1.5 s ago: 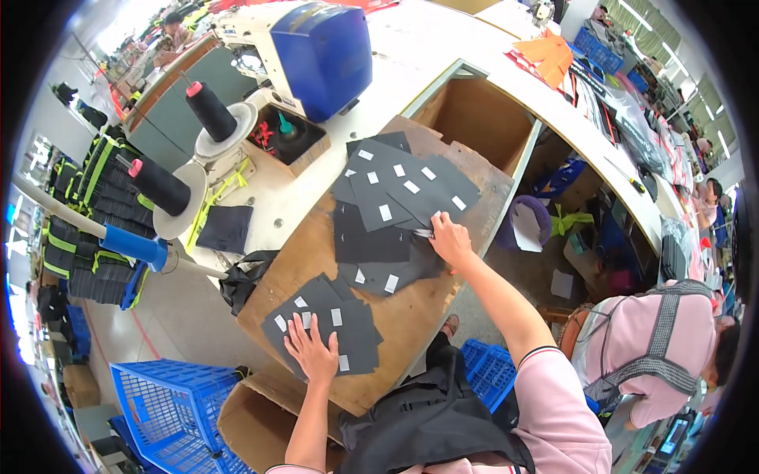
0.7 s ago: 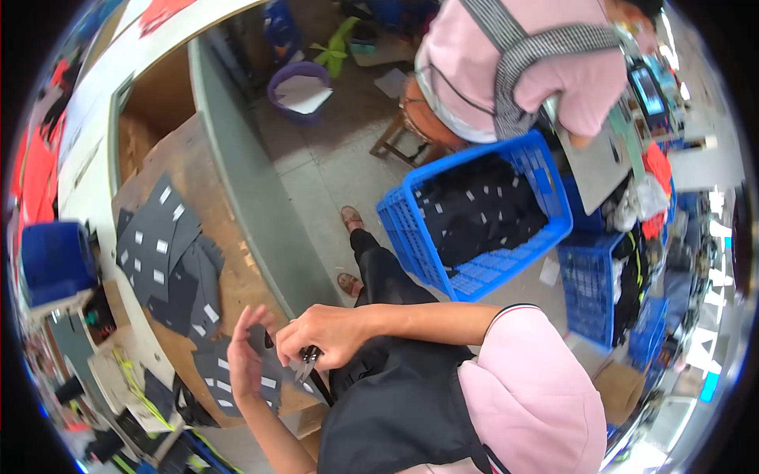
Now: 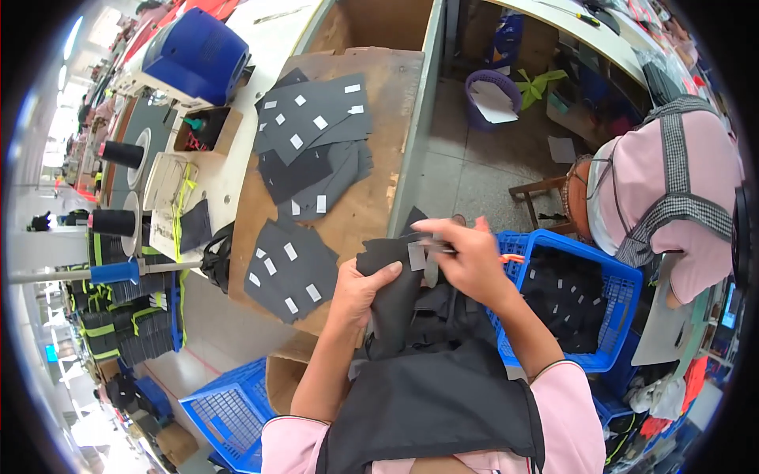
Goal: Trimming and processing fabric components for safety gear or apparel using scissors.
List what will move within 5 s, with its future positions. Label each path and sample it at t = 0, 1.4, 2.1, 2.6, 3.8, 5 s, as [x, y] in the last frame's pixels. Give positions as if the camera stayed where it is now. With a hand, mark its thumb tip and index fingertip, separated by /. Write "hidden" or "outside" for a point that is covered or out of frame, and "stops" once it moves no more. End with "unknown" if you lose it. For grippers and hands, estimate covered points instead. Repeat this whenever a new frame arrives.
thread snips with orange cord: [438, 245] [415, 273] [416, 273] [419, 278] [430, 271] [453, 263]
dark gray fabric panel with white patches: [393, 282] [386, 307] [375, 302] [377, 302] [384, 291] [376, 278]
left hand: [398, 265]/[396, 255] [381, 276]/[387, 269] [388, 285]/[380, 252] [391, 286]/[385, 262] [382, 273]/[382, 259] [368, 262]/[365, 243]
right hand: [435, 249]/[424, 225] [409, 283]/[407, 262] [422, 281]/[417, 262] [431, 285]/[423, 270] [427, 279]/[426, 258] [434, 265]/[441, 234]

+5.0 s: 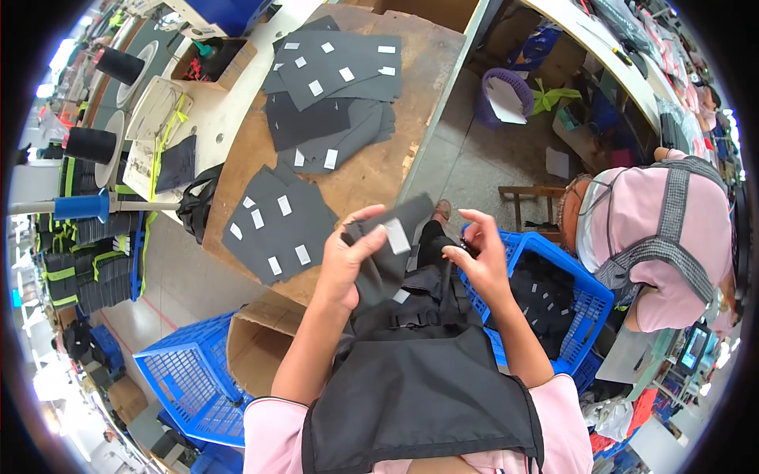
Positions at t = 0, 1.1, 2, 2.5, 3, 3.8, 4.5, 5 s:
thread snips with orange cord: [468, 248] [429, 252] [434, 251] [418, 252] [454, 233] [410, 255] [415, 260] [402, 153]
dark gray fabric panel with white patches: [388, 250] [387, 272] [389, 273] [392, 273] [383, 267] [392, 271] [389, 271] [287, 233]
left hand: [385, 231]/[380, 209] [402, 246]/[399, 233] [403, 249]/[397, 231] [404, 249]/[396, 232] [389, 241]/[390, 231] [384, 239]/[387, 244] [380, 240]/[382, 244] [259, 227]/[223, 220]
right hand: [449, 246]/[461, 215] [429, 262]/[433, 239] [426, 257]/[432, 238] [413, 259]/[424, 238] [435, 233]/[440, 207] [421, 266]/[420, 247] [421, 266]/[422, 250] [394, 164]/[399, 144]

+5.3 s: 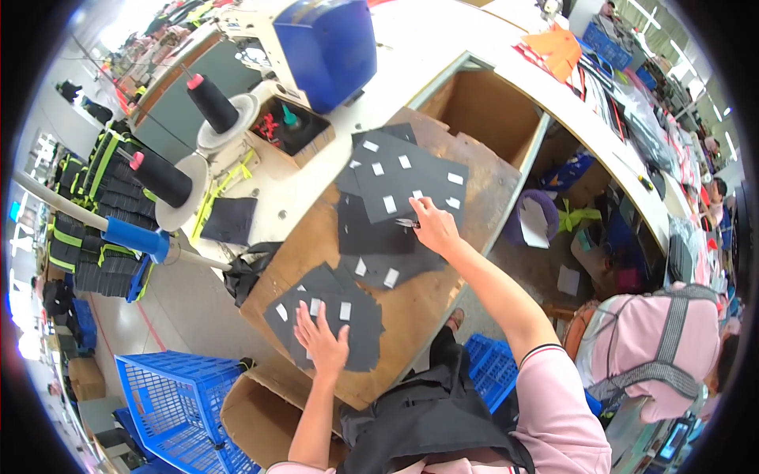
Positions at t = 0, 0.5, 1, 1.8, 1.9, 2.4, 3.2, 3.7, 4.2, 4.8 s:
thread snips with orange cord: [408, 223] [436, 258] [433, 326] [445, 377] [444, 375] [461, 365] [454, 360] [438, 374] [467, 367] [469, 361]
dark gray fabric panel with white patches: [397, 182] [384, 240] [383, 354] [407, 398] [407, 397] [421, 400] [415, 385] [408, 402] [408, 398] [421, 383]
left hand: [345, 330]/[321, 305] [438, 295]/[400, 250] [381, 345]/[385, 338] [417, 366]/[407, 356] [418, 366]/[409, 354] [428, 377]/[432, 369] [420, 366]/[418, 358] [411, 366]/[415, 364] [419, 365]/[423, 360] [420, 358]/[417, 348]
right hand: [418, 222]/[417, 208] [423, 250]/[427, 254] [419, 331]/[419, 318] [445, 382]/[448, 369] [445, 381]/[447, 370] [452, 378]/[449, 358] [444, 358]/[448, 346] [442, 378]/[443, 368] [457, 367]/[456, 359] [446, 365]/[444, 359]

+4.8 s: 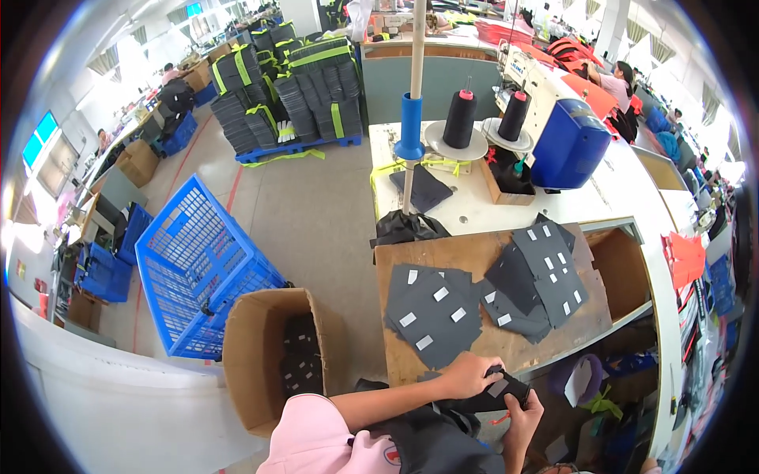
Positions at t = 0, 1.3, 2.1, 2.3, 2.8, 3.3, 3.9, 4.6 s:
left hand: [501, 377]/[501, 370] [506, 364]/[506, 356] [496, 364]/[497, 360] [500, 364]/[500, 361] [496, 356]/[496, 354] [493, 357]/[492, 355] [488, 357]/[487, 354] [488, 360]/[486, 358]
right hand: [508, 396]/[510, 391] [522, 390]/[525, 400] [519, 395]/[522, 408] [518, 396]/[527, 411] [513, 389]/[514, 396] [509, 388]/[508, 396] [505, 388]/[507, 401] [506, 391]/[501, 393]

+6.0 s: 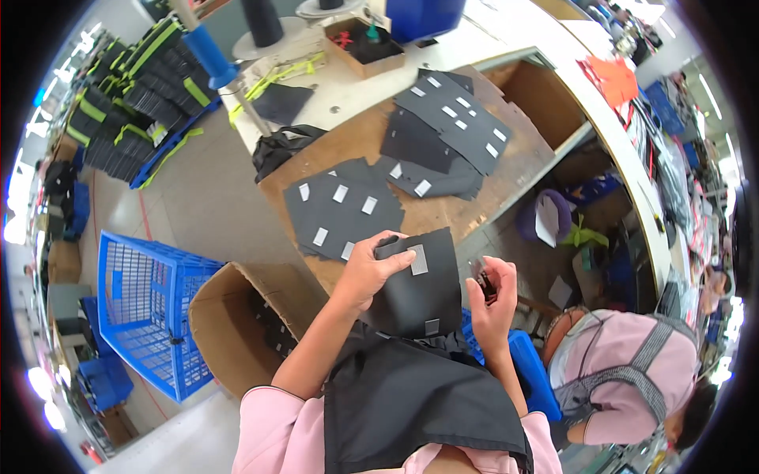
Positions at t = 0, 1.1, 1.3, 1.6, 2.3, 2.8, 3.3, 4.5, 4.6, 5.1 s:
thread snips with orange cord: [485, 282] [487, 274] [487, 277] [499, 285] [488, 284] [478, 279] [457, 280] [476, 254] [482, 229] [463, 162]
dark gray fabric panel with white patches: [417, 286] [419, 246] [454, 276] [435, 300] [429, 293] [417, 296] [421, 283] [341, 221] [324, 214] [323, 211]
left hand: [413, 256]/[412, 243] [380, 245]/[346, 210] [449, 266]/[435, 193] [458, 287]/[458, 274] [442, 276]/[440, 264] [438, 274]/[437, 261] [436, 273]/[431, 252] [330, 217]/[300, 179] [348, 226]/[326, 187] [379, 239]/[366, 210]
right hand: [472, 280]/[485, 262] [469, 271]/[471, 272] [470, 277]/[473, 273] [485, 286]/[498, 273] [474, 289]/[475, 267] [459, 279]/[460, 278] [456, 291]/[466, 276] [464, 254]/[469, 245] [470, 224]/[474, 223] [468, 168]/[470, 151]

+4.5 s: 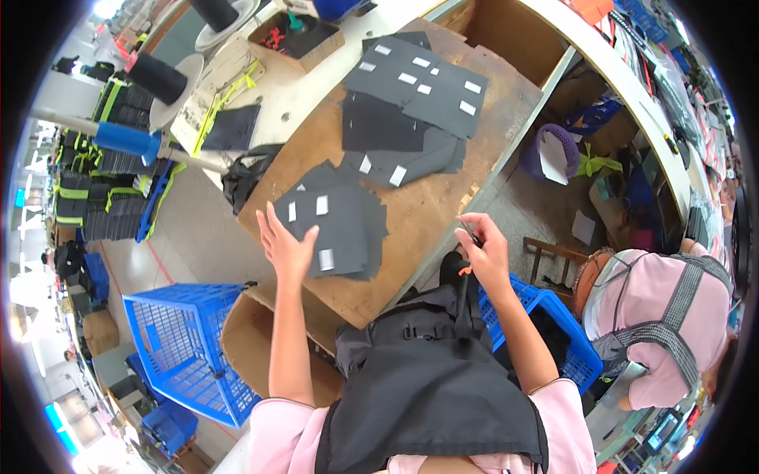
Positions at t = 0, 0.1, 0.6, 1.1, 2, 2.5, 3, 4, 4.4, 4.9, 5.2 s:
thread snips with orange cord: [472, 235] [474, 203] [438, 127] [468, 141] [419, 234] [493, 249] [461, 278] [438, 289] [468, 266] [456, 250] [459, 276]
dark gray fabric panel with white patches: [323, 231] [303, 230] stops
dark gray fabric panel with white patches: [449, 89] [449, 89] [445, 92] [424, 113] [388, 280] [403, 271] [392, 293] [395, 305] [394, 305] [408, 292] [410, 292]
left hand: [310, 232]/[266, 205] [331, 235]/[294, 205] [367, 238]/[345, 212] [401, 237]/[390, 217] [412, 266]/[413, 246] [366, 276]/[366, 235] [395, 267]/[396, 260] [405, 289]/[405, 256] [403, 292]/[408, 266] [398, 267]/[406, 261] [402, 270]/[404, 266]
right hand: [458, 238]/[462, 226] [458, 202]/[463, 198] [445, 132]/[443, 113] [466, 140]/[458, 127] [419, 236]/[416, 224] [474, 245]/[482, 255] [449, 287]/[462, 266] [446, 298]/[444, 284] [462, 279]/[462, 251] [437, 266]/[436, 251] [452, 282]/[457, 260]

